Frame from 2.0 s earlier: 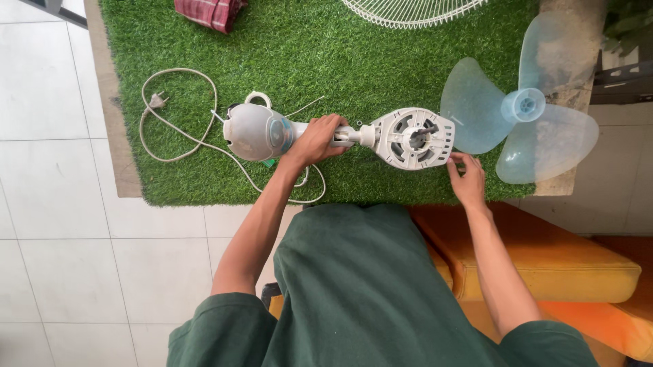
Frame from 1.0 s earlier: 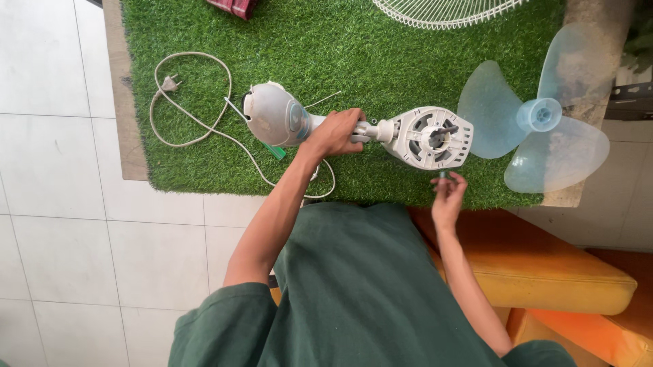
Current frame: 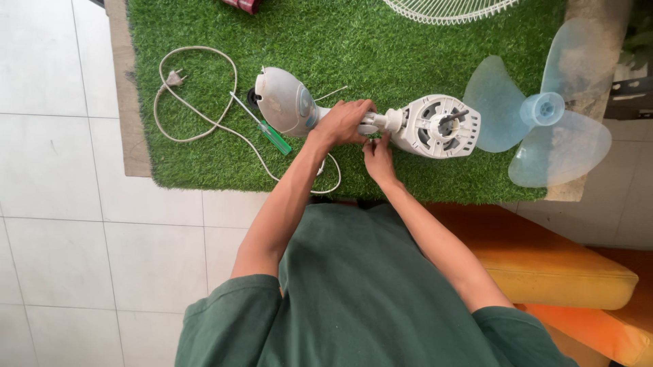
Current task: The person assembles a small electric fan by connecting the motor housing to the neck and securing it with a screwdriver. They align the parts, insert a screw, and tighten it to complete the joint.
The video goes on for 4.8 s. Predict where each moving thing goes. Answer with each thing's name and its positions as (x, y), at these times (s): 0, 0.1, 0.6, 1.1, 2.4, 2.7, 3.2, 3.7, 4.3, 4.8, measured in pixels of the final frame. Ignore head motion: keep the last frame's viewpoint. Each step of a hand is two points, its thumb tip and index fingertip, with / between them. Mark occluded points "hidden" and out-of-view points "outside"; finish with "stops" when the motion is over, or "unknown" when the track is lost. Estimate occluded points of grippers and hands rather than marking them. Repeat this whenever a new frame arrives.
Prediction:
silver screw: (371, 140) (371, 142) (369, 143) (370, 151) (364, 148) (413, 142) (373, 129) (377, 160) (372, 156) (365, 150)
left hand: (367, 141)/(372, 110) (368, 142)/(373, 112) (379, 108)/(373, 111) (374, 98)/(367, 101) (379, 107)/(365, 116) (388, 88)/(381, 87) (368, 124)/(382, 122) (367, 120)/(368, 116) (373, 114)/(364, 111) (369, 115)/(361, 110)
right hand: (367, 145)/(388, 128) (366, 142)/(385, 124) (367, 144)/(380, 133) (369, 154)/(384, 132) (360, 151)/(364, 144) (406, 145)/(414, 137) (370, 135)/(372, 127) (381, 154)/(382, 148) (380, 155)/(377, 153) (364, 158)/(366, 152)

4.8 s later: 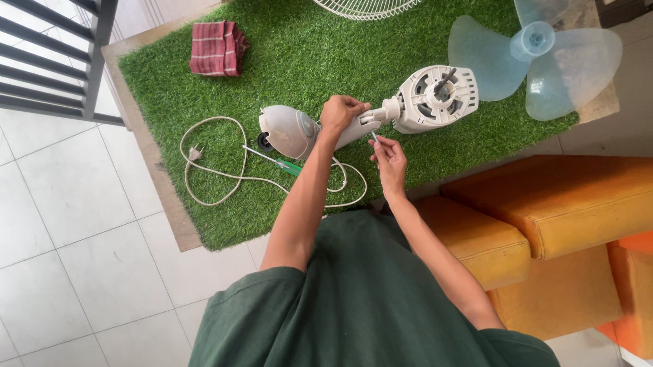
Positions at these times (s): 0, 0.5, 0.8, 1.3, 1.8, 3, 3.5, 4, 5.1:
white fan neck and base: (314, 138) (311, 140) (310, 140) (309, 139) (311, 139) (311, 138) (310, 131) (322, 147) (321, 155)
white fan motor housing: (437, 98) (437, 98) (437, 98) (434, 102) (435, 100) (434, 100) (433, 88) (411, 66) (407, 71)
silver screw: (374, 137) (376, 136) (375, 135) (372, 138) (373, 135) (372, 135) (374, 121) (369, 98) hidden
left hand: (368, 107)/(360, 107) (366, 109)/(362, 107) (366, 109)/(361, 107) (368, 109)/(362, 108) (366, 108)/(363, 108) (364, 109)/(364, 110) (365, 94)/(360, 104) (359, 97)/(358, 101) (351, 106)/(354, 103)
right hand: (376, 144)/(376, 139) (374, 144)/(377, 137) (374, 141)/(375, 136) (371, 142)/(373, 138) (371, 141)/(373, 138) (368, 140)/(375, 138) (373, 124)/(376, 123) (369, 103)/(374, 101) (438, 30)/(439, 35)

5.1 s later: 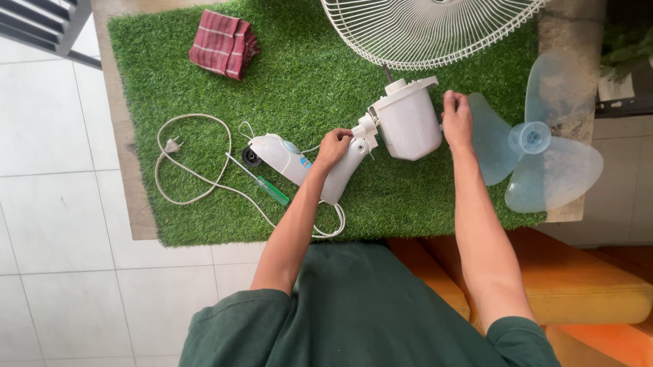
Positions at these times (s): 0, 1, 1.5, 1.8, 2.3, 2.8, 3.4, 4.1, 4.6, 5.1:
white fan neck and base: (303, 175) (310, 182) (303, 191) (302, 193) (304, 193) (303, 193) (302, 194) (302, 197) stops
white fan motor housing: (409, 122) (408, 126) (409, 152) (409, 160) (401, 163) (401, 163) (401, 163) (406, 156) stops
silver screw: hidden hidden hidden hidden (370, 207) (355, 201) hidden hidden hidden hidden
left hand: (346, 137)/(350, 134) (366, 165)/(349, 130) (358, 182)/(351, 151) (357, 188)/(351, 158) (357, 188)/(347, 154) (353, 190)/(345, 162) (351, 192)/(342, 165) (348, 192)/(338, 165) (348, 195)/(340, 171) (351, 194)/(340, 171)
right hand: (449, 96)/(448, 99) (440, 113)/(434, 113) (440, 141)/(434, 141) (441, 152)/(436, 150) (375, 203)/(375, 196) (354, 203)/(358, 195) (359, 182)/(361, 169) (371, 164)/(355, 148) (370, 159)/(354, 152) (369, 161)/(350, 152)

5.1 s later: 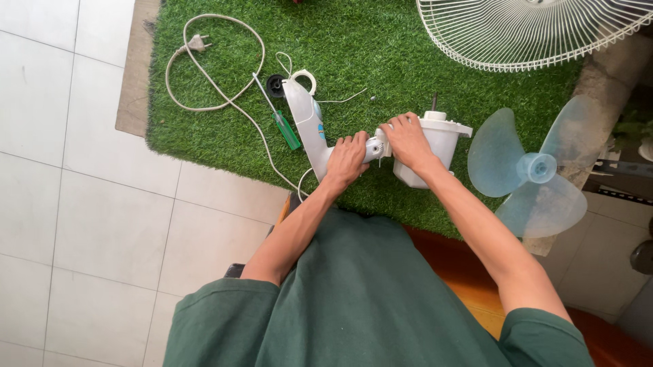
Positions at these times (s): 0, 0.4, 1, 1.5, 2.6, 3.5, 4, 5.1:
white fan motor housing: (428, 150) (425, 153) (427, 154) (425, 160) (424, 165) (423, 164) (428, 157) (428, 157)
right hand: (396, 140)/(382, 125) (448, 133)/(483, 121) (432, 145)/(463, 137) (432, 150)/(464, 150) (431, 158)/(458, 156) (431, 158)/(459, 158) (370, 191)/(372, 182) (383, 175)/(388, 161)

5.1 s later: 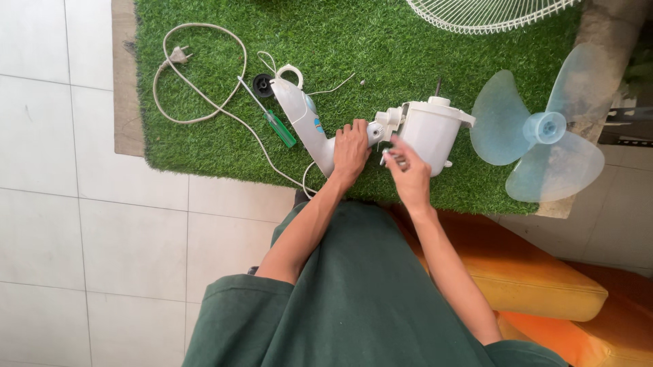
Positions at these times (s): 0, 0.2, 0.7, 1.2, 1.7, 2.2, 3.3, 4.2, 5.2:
silver screw: (385, 158) (383, 138) (379, 133) (375, 132) (376, 134) (377, 129) stops
left hand: (367, 149)/(364, 127) (368, 148)/(364, 126) (368, 147)/(363, 127) (367, 145)/(363, 125) (369, 143)/(363, 126) (364, 138)/(364, 125) (364, 135)/(365, 126) (367, 140)/(366, 124) (367, 143)/(364, 118)
right hand: (386, 157)/(389, 142) (387, 139)/(389, 126) (380, 137)/(384, 128) (374, 138)/(381, 132) (373, 137)/(376, 129) (375, 132)/(381, 129) stops

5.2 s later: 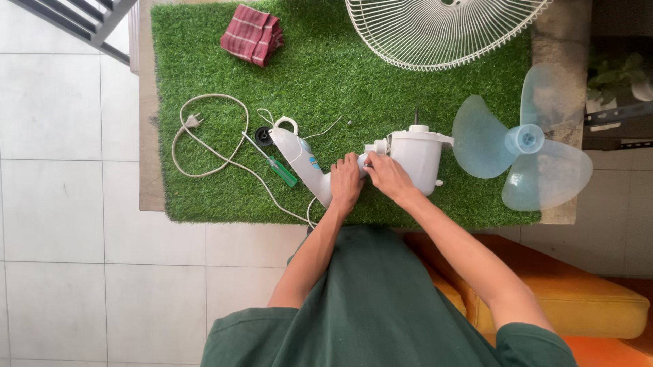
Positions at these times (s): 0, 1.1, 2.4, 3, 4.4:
green-handled screwdriver: (274, 164) (274, 164) (278, 165) (262, 175) (382, 152)
left hand: (362, 180)/(355, 159) (363, 179)/(355, 157) (290, 175)/(276, 171) (266, 188)/(258, 184) (389, 163)/(387, 141)
right hand: (366, 168)/(370, 163) (369, 169)/(365, 163) (376, 167)/(380, 155) (395, 163)/(394, 154) (378, 164)/(376, 145)

